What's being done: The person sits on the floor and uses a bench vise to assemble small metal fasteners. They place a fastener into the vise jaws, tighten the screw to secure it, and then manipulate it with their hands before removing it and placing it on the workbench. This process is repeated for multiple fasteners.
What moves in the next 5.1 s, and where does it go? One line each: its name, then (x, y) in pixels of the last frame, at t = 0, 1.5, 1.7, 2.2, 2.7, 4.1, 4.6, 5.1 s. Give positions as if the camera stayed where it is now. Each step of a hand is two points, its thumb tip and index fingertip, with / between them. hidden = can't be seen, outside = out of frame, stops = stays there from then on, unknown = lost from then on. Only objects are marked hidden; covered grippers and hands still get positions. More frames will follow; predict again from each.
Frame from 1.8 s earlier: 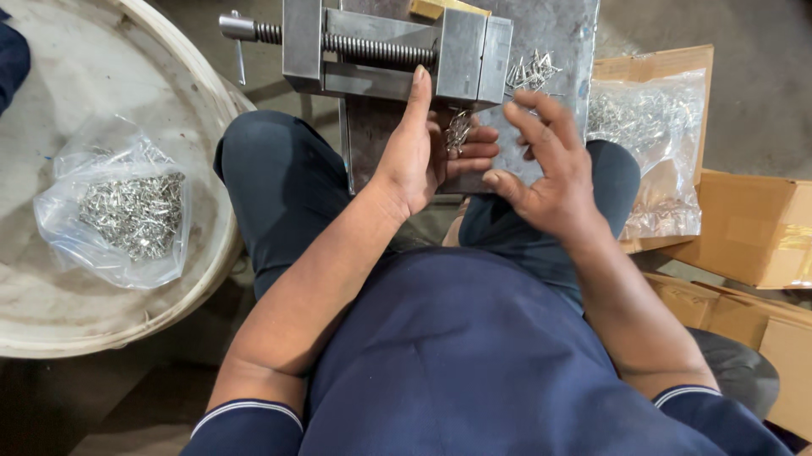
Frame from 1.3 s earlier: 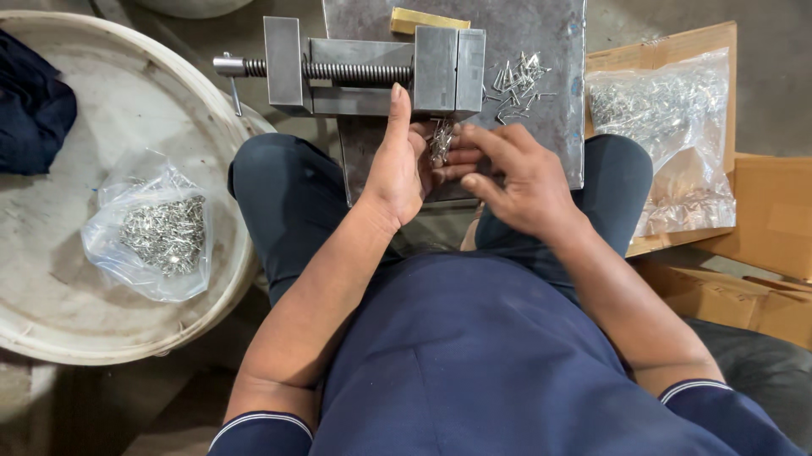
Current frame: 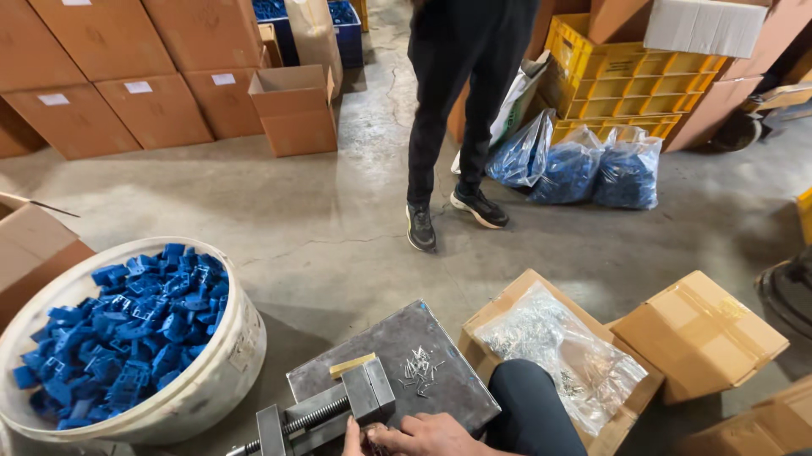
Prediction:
handful of small metal pins: hidden outside (385, 454) outside (374, 455) outside hidden hidden
left hand: (345, 409)/(378, 417) (374, 426)/(384, 430) (373, 424)/(384, 429) (372, 439)/(381, 449) (363, 420)/(371, 425) outside outside outside
right hand: (404, 451)/(380, 430) (416, 419)/(411, 426) (411, 415)/(411, 424) (329, 173)/(325, 153) (387, 441)/(348, 400) (457, 358)/(461, 360) (459, 357)/(462, 358) (477, 377)/(473, 373)

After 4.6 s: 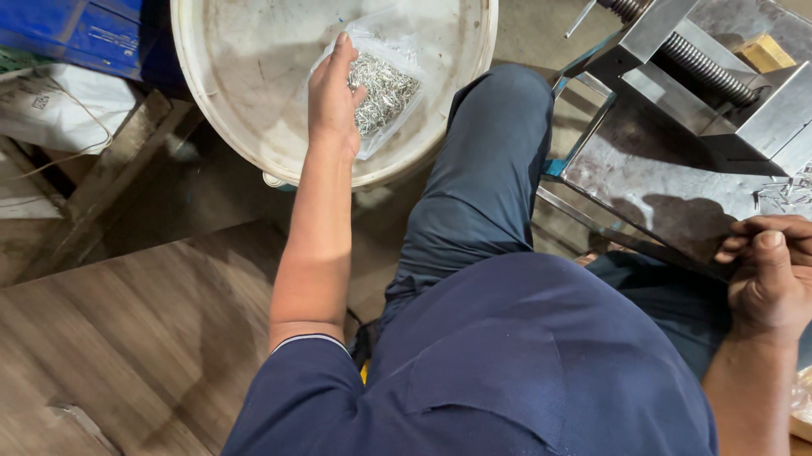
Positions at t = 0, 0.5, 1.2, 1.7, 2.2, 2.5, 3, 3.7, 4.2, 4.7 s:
steel vise screw handle: (601, 3) (601, 3) (597, 38) (607, 43) (624, 44) (627, 45) (575, 59) (565, 46) (636, 51) (636, 51)
left hand: (340, 46)/(348, 46) (344, 60)/(345, 55) (578, 5)/(571, 31) (588, 17)/outside (595, 33)/(602, 9) (587, 26)/(586, 19) (540, 50)/(547, 35) (533, 44)/(540, 20) (525, 65)/(510, 24) (550, 127)/(545, 97)
right hand: (766, 239)/(757, 242) (756, 274)/(758, 266) (734, 272)/(750, 261) (729, 266)/(749, 258) (729, 262)/(748, 253) (723, 263)/(741, 254) (679, 267)/(718, 250) (665, 234)/(740, 203) (706, 275)/(748, 251) (704, 265)/(719, 261)

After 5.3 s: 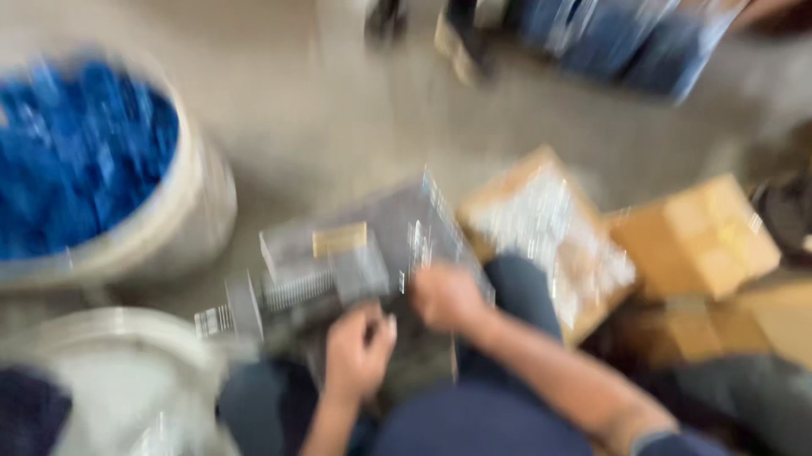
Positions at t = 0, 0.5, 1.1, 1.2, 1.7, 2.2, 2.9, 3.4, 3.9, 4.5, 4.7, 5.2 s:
small metal pin: hidden hidden hidden hidden hidden (394, 283) (360, 240) hidden hidden hidden hidden hidden
small metal pin: hidden hidden hidden hidden hidden hidden (390, 298) hidden hidden (382, 278) (378, 279) (353, 239)
left hand: (389, 311)/(379, 304) (391, 298)/(379, 272) (385, 293)/(381, 276) (387, 291)/(383, 275) (393, 308)/(390, 294) (391, 294)/(385, 293) (379, 286)/(374, 277) (373, 277)/(369, 274) (374, 281)/(369, 275) (378, 294)/(379, 289) (381, 289)/(379, 282) (379, 285)/(372, 272)
right hand: (410, 287)/(419, 282) (394, 280)/(394, 283) (391, 283)/(392, 285) (392, 283)/(391, 284) (396, 293)/(395, 294) (400, 280)/(402, 273) (371, 233)/(364, 228) (409, 280)/(405, 272) (402, 287)/(404, 276) (392, 279)/(394, 265) (391, 280)/(392, 271) (364, 232)/(366, 228)

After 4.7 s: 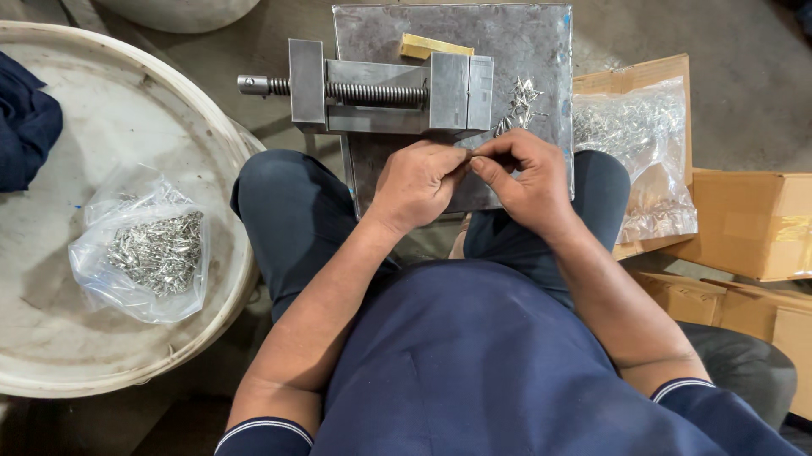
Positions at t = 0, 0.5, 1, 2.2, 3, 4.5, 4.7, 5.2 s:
small metal pin: (469, 155) (476, 89) (473, 83) hidden hidden hidden hidden hidden
left hand: (465, 168)/(465, 160) (469, 162)/(463, 145) (470, 162)/(464, 145) (477, 167)/(468, 155) (485, 177)/(479, 164) stops
right hand: (478, 163)/(484, 154) (487, 88)/(492, 83) (484, 82)/(489, 78) (517, 168)/(518, 161) (499, 170)/(505, 165) (502, 75)/(500, 66) (532, 99)/(530, 90) (508, 150)/(511, 125)

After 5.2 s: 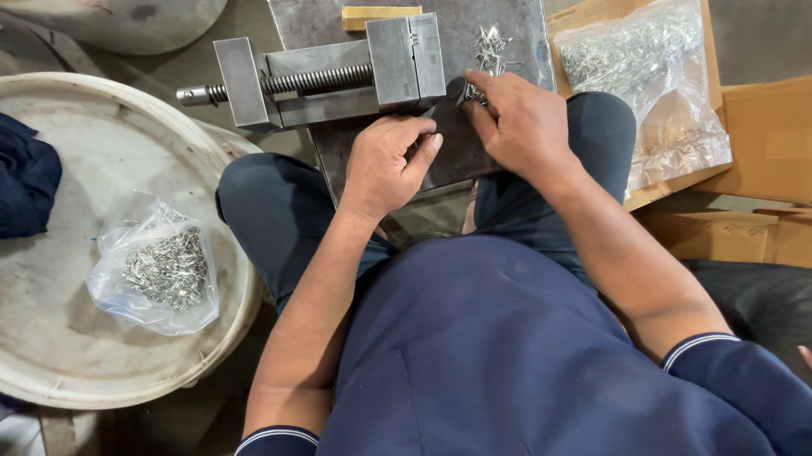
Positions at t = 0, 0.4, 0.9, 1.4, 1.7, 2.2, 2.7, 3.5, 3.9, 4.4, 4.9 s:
small metal pin: hidden (451, 101) (446, 116) (441, 131) (435, 133) (415, 33) hidden hidden hidden hidden hidden
small metal pin: hidden hidden hidden hidden hidden hidden hidden hidden (445, 137) (437, 38) (417, 41)
left hand: (439, 139)/(433, 127) (436, 136)/(431, 127) (437, 138)/(432, 128) (429, 148)/(429, 137) (435, 147)/(425, 144) (436, 143)/(428, 125) (437, 142)/(429, 127) (442, 143)/(436, 128) (444, 151)/(437, 148) (440, 147)/(433, 130) (441, 147)/(434, 131)
right hand: (470, 106)/(469, 78) (470, 125)/(467, 104) (453, 114)/(454, 105) (452, 131)/(450, 134) (448, 135)/(451, 126) (423, 29)/(426, 19) (477, 57)/(471, 43) (472, 123)/(476, 115) (456, 140)/(457, 137) (442, 46)/(449, 38) (424, 39)/(429, 29)

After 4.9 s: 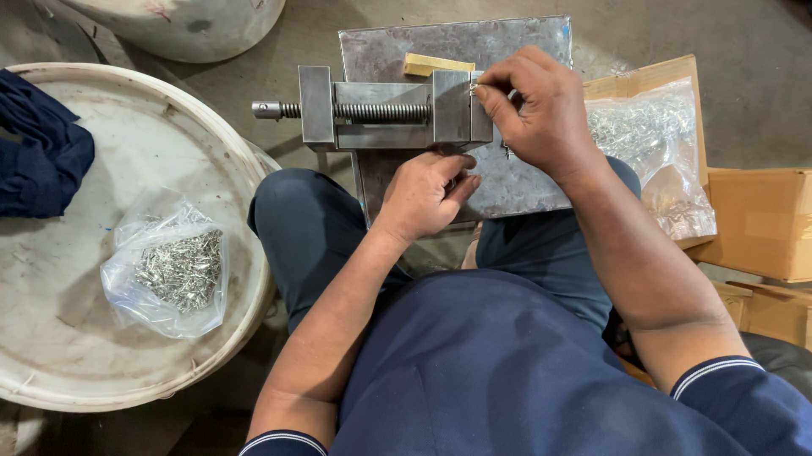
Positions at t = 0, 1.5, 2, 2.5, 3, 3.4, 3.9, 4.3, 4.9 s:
small metal pin: hidden (506, 166) (500, 174) (485, 188) (474, 91) (465, 97) hidden hidden hidden
left hand: (476, 180)/(470, 166) (480, 181)/(479, 164) (487, 189)/(488, 161) (481, 200)/(477, 191) (474, 195)/(470, 177) (470, 200)/(465, 184) (469, 205)/(468, 186) (433, 202)/(427, 186) (430, 205)/(426, 188)
right hand: (480, 88)/(485, 80) (524, 170)/(526, 160) (511, 177)/(513, 174) (493, 191)/(495, 185) (484, 90)/(489, 86) (471, 97)/(475, 91) (494, 183)/(496, 174) (475, 190)/(485, 186) (477, 185)/(484, 182)

